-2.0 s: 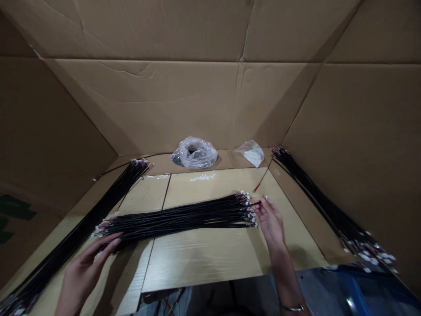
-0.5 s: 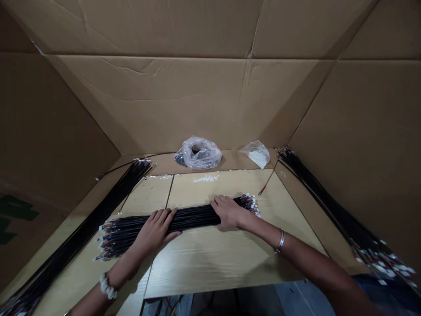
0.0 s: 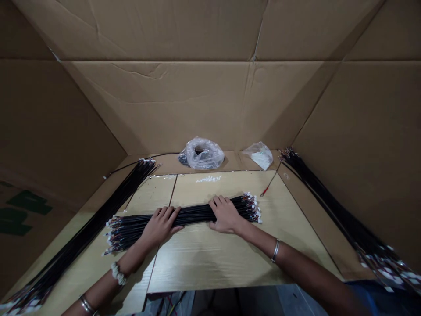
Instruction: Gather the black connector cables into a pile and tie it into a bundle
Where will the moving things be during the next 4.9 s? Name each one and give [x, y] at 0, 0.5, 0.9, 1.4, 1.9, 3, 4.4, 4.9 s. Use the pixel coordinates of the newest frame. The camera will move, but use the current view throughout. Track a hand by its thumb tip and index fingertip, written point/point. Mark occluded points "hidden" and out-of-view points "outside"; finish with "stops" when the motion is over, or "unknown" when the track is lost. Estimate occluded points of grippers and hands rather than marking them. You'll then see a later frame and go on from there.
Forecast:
thick bundle of black connector cables: [188, 216] [190, 215] [194, 220] [218, 220] [216, 220] [214, 217] stops
left hand: [182, 224]/[181, 208] [198, 220]/[193, 206] [203, 216]/[199, 209] [226, 217]/[220, 211] [194, 232]/[185, 212] [192, 226]/[185, 213] [111, 217]/[100, 209] [99, 214]/[95, 216]
right hand: [207, 223]/[209, 206] [199, 222]/[206, 207] [206, 218]/[211, 209] [226, 213]/[230, 211] [226, 213]/[230, 211] [221, 226]/[229, 212] [211, 226]/[217, 211] [210, 226]/[217, 211]

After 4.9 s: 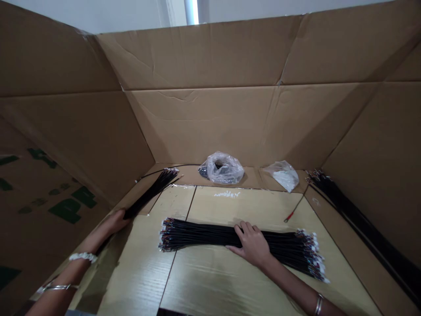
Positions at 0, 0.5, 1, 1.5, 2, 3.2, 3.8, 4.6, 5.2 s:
thick bundle of black connector cables: [232, 236] [219, 233] [177, 229] [151, 226] [148, 226] [175, 233] stops
slim bundle of black connector cables: [122, 219] [95, 206] [88, 192] [126, 202] [131, 208] [277, 279] [282, 287] [279, 285] [277, 285]
left hand: [128, 215]/[125, 216] [107, 200]/[105, 200] [100, 190]/[96, 181] [132, 201]/[135, 190] [132, 208]/[140, 199] [283, 272]/[279, 267] [295, 266]/[285, 270] [294, 274]/[288, 271] [295, 279]/[287, 273]
right hand: [226, 246]/[234, 230] [213, 244]/[222, 227] [171, 238]/[183, 221] [148, 234]/[164, 219] [144, 238]/[164, 210] [298, 265]/[284, 254] [299, 267]/[285, 253] [300, 271]/[285, 251] [304, 269]/[283, 254]

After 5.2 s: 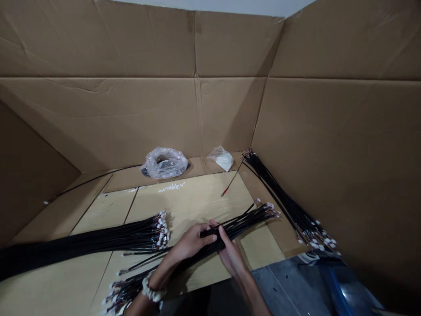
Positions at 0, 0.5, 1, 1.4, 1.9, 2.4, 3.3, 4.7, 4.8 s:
left hand: [218, 238]/[217, 236] [218, 241]/[216, 234] [215, 229]/[213, 227] [217, 244]/[218, 224] [214, 229]/[214, 210] [218, 233]/[217, 221] [211, 228]/[214, 216] [215, 238]/[214, 221] [214, 237]/[214, 222]
right hand: [222, 228]/[213, 222] [222, 227]/[213, 222] [221, 229]/[215, 225] [222, 227]/[216, 225] [220, 228]/[216, 228] [220, 228]/[217, 224] [215, 233]/[214, 234] [215, 231]/[214, 226] [215, 231]/[214, 227]

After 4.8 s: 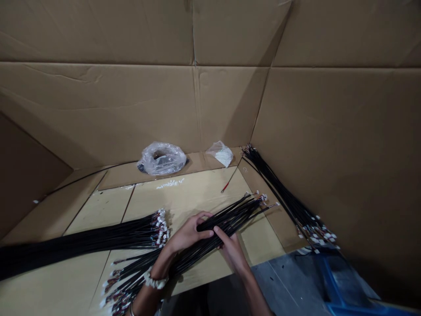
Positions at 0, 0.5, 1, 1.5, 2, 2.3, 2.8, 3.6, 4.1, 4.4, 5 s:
left hand: [215, 234]/[214, 219] [215, 235]/[214, 217] [214, 228]/[212, 213] [214, 239]/[215, 213] [215, 231]/[214, 215] [215, 230]/[215, 215] [216, 235]/[218, 217] [217, 236]/[213, 217] [216, 239]/[211, 219] [214, 242]/[211, 219] [214, 246]/[217, 217]

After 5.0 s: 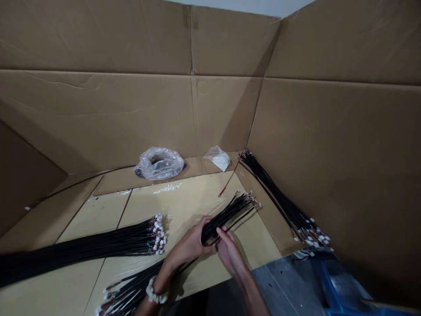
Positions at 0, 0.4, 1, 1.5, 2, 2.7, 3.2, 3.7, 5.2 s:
slim bundle of black connector cables: [197, 244] [206, 259] [165, 218] [159, 192] [154, 195] [158, 197] stops
bundle of black connector cables: [275, 193] [275, 193] [275, 193] [275, 193] [275, 193] [277, 191] [278, 188] [282, 178] [243, 228]
left hand: [212, 250]/[215, 221] [208, 258]/[229, 237] [136, 227]/[142, 221] [140, 201]/[139, 201] [144, 204]/[144, 200] [120, 246]/[120, 232] [88, 275]/[91, 258] [131, 256]/[132, 234] [237, 255]/[234, 239]
right hand: [217, 229]/[216, 224] [231, 224]/[230, 232] [216, 192]/[221, 206] [196, 181]/[196, 181] [212, 183]/[207, 184] [267, 191]/[265, 186] [265, 185]/[265, 185] [263, 172]/[269, 168] [240, 208]/[242, 209]

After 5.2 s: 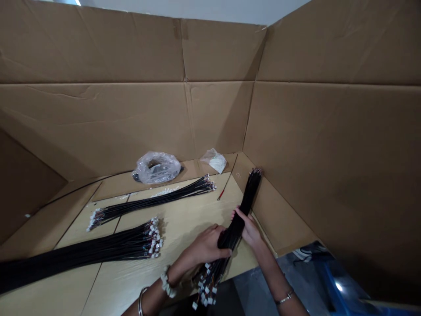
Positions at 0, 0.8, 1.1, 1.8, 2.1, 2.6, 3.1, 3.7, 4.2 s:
left hand: [231, 256]/[229, 240] [229, 216]/[225, 213] [232, 217]/[229, 219] [226, 213]/[225, 207] [232, 220]/[228, 222] [229, 217]/[227, 222] [231, 219]/[229, 223] [229, 217]/[226, 222] [232, 222]/[229, 226]

